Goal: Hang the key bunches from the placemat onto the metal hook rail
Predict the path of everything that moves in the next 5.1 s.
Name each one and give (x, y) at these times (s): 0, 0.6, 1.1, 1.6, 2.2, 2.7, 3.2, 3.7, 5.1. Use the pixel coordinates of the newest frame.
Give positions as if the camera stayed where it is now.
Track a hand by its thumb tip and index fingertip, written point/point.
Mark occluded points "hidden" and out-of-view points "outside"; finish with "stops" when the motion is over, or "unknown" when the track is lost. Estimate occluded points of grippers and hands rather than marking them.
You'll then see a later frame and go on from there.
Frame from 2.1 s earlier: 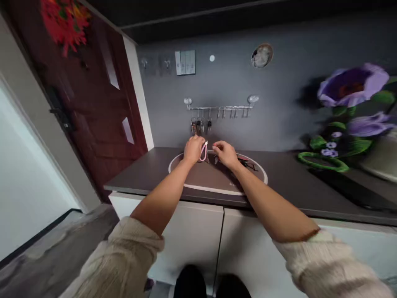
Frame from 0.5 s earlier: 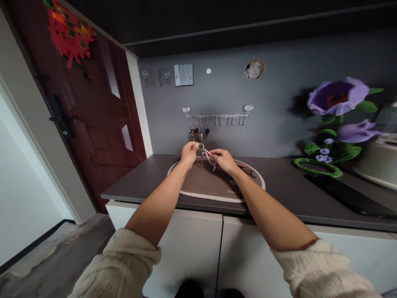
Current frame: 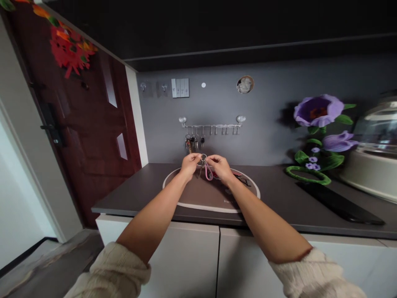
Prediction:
key bunch with pink loop: (206, 167) (211, 161) (212, 145) stops
small silver key bunch: (210, 175) (210, 175) (210, 175) (210, 175) (210, 175) (210, 175) (210, 175) (210, 175) (209, 167)
left hand: (201, 155)/(203, 155) (202, 158)/(203, 159) (205, 163)/(206, 166) (205, 164)/(207, 166) (205, 164)/(206, 166) (205, 165)/(206, 167) (207, 169)/(208, 169) (209, 173)/(210, 174) (209, 162)/(209, 163)
right hand: (207, 158)/(206, 160) (212, 151)/(212, 154) (215, 135)/(214, 136) (212, 136)/(212, 136) (215, 141)/(213, 140) (216, 148)/(214, 147) (215, 164)/(214, 163) (217, 173)/(214, 171) (211, 165)/(210, 165)

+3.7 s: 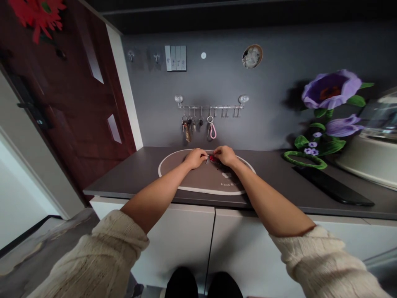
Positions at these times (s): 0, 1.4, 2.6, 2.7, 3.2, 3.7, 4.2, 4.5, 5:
small silver key bunch: (208, 159) (208, 150) (212, 145) (213, 145) (218, 127) (217, 121) stops
left hand: (208, 157)/(208, 158) (207, 146)/(208, 147) (209, 146)/(209, 145) (209, 147)/(209, 148) (207, 149)/(208, 152) stops
right hand: (216, 157)/(213, 155) (210, 149)/(209, 149) (215, 142)/(216, 144) (216, 141)/(217, 143) (221, 126)/(221, 125) (219, 119)/(219, 117) (218, 117)/(218, 118) (218, 121)/(217, 121) (218, 125)/(218, 125)

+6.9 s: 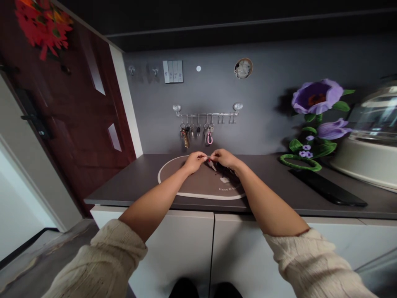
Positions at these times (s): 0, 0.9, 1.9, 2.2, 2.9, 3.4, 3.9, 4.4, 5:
key bunch with red strap: (210, 161) (208, 155) (215, 151) (217, 143) (220, 130) (221, 131) stops
left hand: (208, 158)/(209, 158) (204, 148)/(203, 149) (210, 154)/(209, 152) (209, 155)/(208, 154) (208, 156)/(207, 157) (208, 155)/(207, 157) (208, 155)/(207, 157) (208, 156)/(207, 158) (210, 160)/(209, 159)
right hand: (210, 158)/(211, 161) (209, 151)/(207, 151) (213, 139)/(212, 140) (215, 131)/(215, 134) (219, 117)/(218, 117) (220, 119)/(219, 118) (222, 120)/(219, 120) (223, 119)/(218, 120) (223, 136)/(220, 136)

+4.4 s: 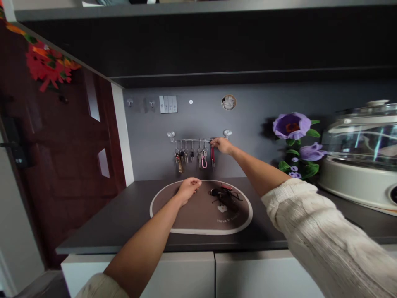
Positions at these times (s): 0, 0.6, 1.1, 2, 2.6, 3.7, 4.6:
black key bunch with dark leather fob: (220, 195) (220, 195) (220, 195) (213, 192) (211, 189) (216, 183) (223, 162)
left hand: (202, 182)/(201, 183) (204, 186)/(204, 185) (210, 187)/(209, 187) (208, 183)/(209, 185) (208, 176)/(208, 177) (210, 179)/(210, 179) (207, 180)/(208, 181)
right hand: (214, 144)/(210, 144) (215, 161)/(213, 160) (217, 184)/(215, 185) (214, 186)/(213, 186) (212, 183)/(212, 183) (219, 173)/(220, 175) (223, 149)/(223, 150)

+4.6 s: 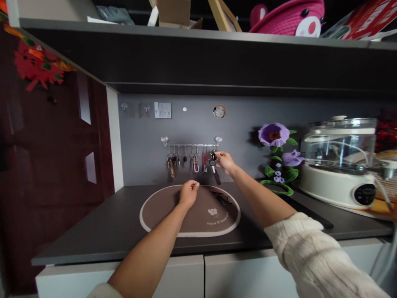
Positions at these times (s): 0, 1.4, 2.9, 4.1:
key ring with black and silver keys: (223, 199) (223, 199) (223, 199) (213, 196)
left hand: (198, 183)/(199, 185) (197, 184)/(199, 185) (202, 188)/(203, 189) (204, 191)/(204, 192)
right hand: (214, 154)/(214, 155) (210, 157)/(210, 157) (213, 179)/(213, 178) (213, 195)/(212, 195)

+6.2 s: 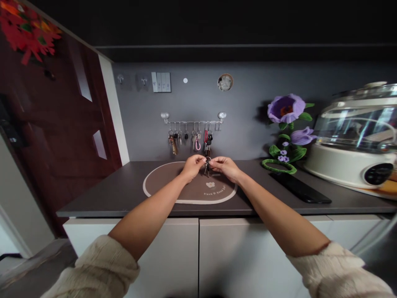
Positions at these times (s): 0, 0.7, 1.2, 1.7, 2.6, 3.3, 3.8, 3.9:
key ring with black and silver keys: (207, 165) (215, 159) (219, 138) (216, 138) (216, 143) (214, 139) stops
left hand: (207, 159)/(206, 160) (203, 162)/(203, 164) (201, 162)/(202, 165) (201, 161)/(202, 165) (201, 161)/(201, 164) stops
right hand: (211, 163)/(211, 163) (217, 153)/(218, 155) (221, 135)/(220, 135) (219, 131)/(219, 131) (218, 139)/(218, 137) (213, 168)/(214, 168) (215, 166)/(211, 167) (214, 165)/(211, 166)

